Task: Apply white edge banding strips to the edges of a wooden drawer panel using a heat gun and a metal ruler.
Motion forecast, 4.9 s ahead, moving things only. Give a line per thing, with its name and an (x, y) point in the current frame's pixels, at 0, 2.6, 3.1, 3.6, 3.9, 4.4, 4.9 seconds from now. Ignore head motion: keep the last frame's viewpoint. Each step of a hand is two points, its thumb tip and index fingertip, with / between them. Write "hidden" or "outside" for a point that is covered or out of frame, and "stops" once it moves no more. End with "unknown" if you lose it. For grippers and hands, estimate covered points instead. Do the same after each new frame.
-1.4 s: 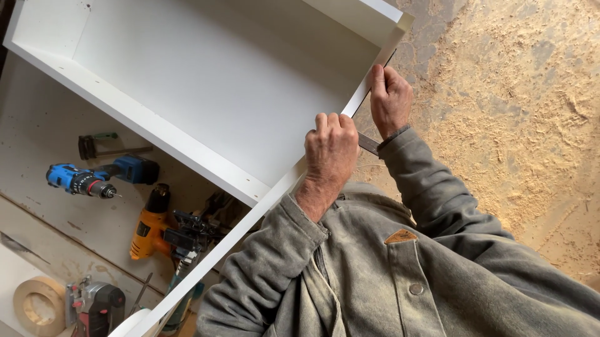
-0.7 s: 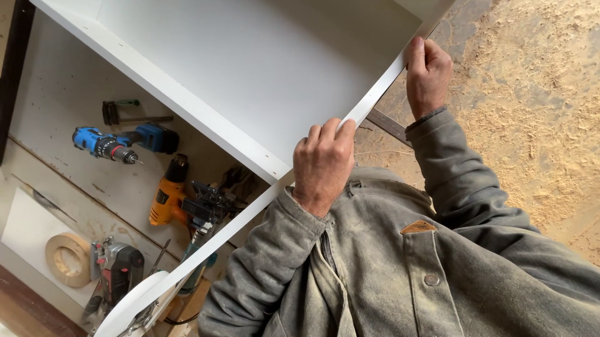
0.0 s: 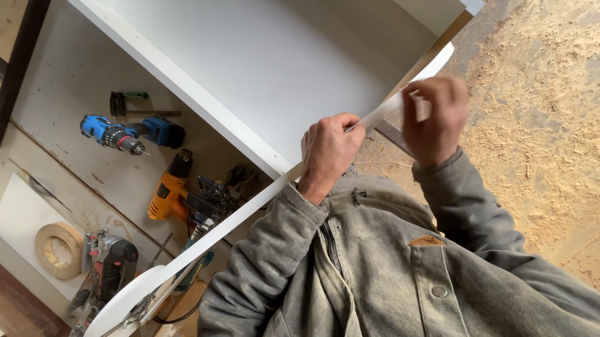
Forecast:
orange heat gun: (170, 190) (170, 190) (170, 190) (187, 202) (193, 218) (164, 261) (191, 242)
white edge banding strip: (234, 220) (151, 286) (151, 286) (151, 286) (151, 286) (151, 286) (141, 281)
left hand: (360, 127)/(361, 127) (220, 296)/(223, 290) (163, 235)/(149, 231) (198, 219)/(170, 209) (200, 238)/(183, 224) (184, 310)/(185, 268) (195, 273)/(191, 269)
right hand: (406, 81)/(417, 81) (298, 178)/(300, 177) (331, 254)/(329, 248) (295, 276)/(291, 267) (247, 258)/(245, 248) (223, 273)/(218, 256) (240, 266)/(234, 244)

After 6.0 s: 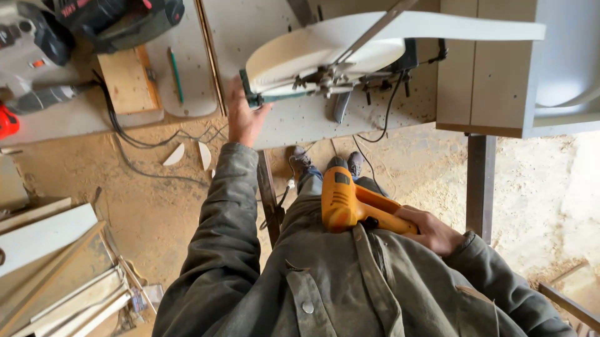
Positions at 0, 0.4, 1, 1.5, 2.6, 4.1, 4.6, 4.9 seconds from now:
orange heat gun: (349, 201) (389, 204) (567, 242) (533, 289) outside outside outside outside
white edge banding strip: (567, 99) (567, 99) (567, 99) (567, 99) (567, 99) (567, 99) (567, 99) (544, 110)
white edge banding strip: (487, 29) hidden hidden hidden hidden hidden hidden (369, 26)
left hand: (278, 105)/(256, 79) (320, 194)/(321, 188) (402, 243)/(401, 236) (447, 272)/(440, 234) outside outside outside outside/(599, 80)
right hand: (397, 239)/(392, 226) (446, 254)/(416, 227) (559, 324)/(515, 280) outside/(515, 314) outside outside outside outside

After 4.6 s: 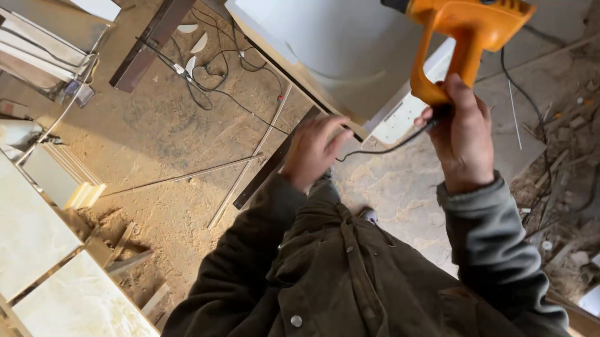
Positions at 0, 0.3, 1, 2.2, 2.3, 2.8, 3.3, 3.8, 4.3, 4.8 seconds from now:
orange heat gun: (461, 28) outside outside stops
white edge banding strip: (342, 81) (304, 76) (279, 2) outside outside outside outside outside outside outside
left hand: (350, 133)/(347, 121) (342, 83)/(343, 80) (314, 29)/(309, 22) outside outside outside outside outside outside outside
right hand: (458, 78)/(443, 81) (405, 25)/(393, 33) (321, 19)/outside outside outside outside outside outside outside outside

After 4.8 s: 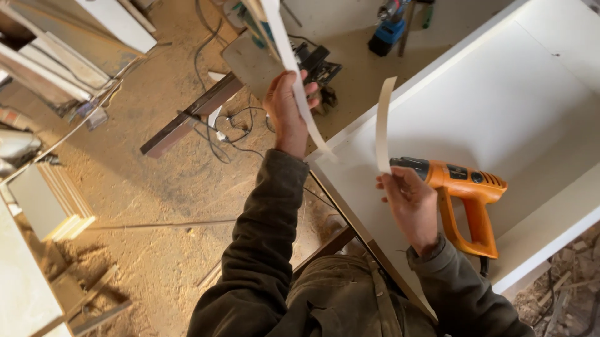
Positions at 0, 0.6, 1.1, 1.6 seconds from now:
white edge banding strip: (382, 131) (379, 150) (449, 154) (501, 172)
white edge banding strip: (305, 110) (313, 125) (371, 156) (499, 100)
left hand: (292, 73)/(294, 66) (282, 69)/(283, 65) (373, 111)/(381, 97) (436, 137)/(434, 112)
right hand: (386, 180)/(385, 172) (384, 195)/(379, 191) (445, 168)/(441, 164) (497, 182)/(489, 178)

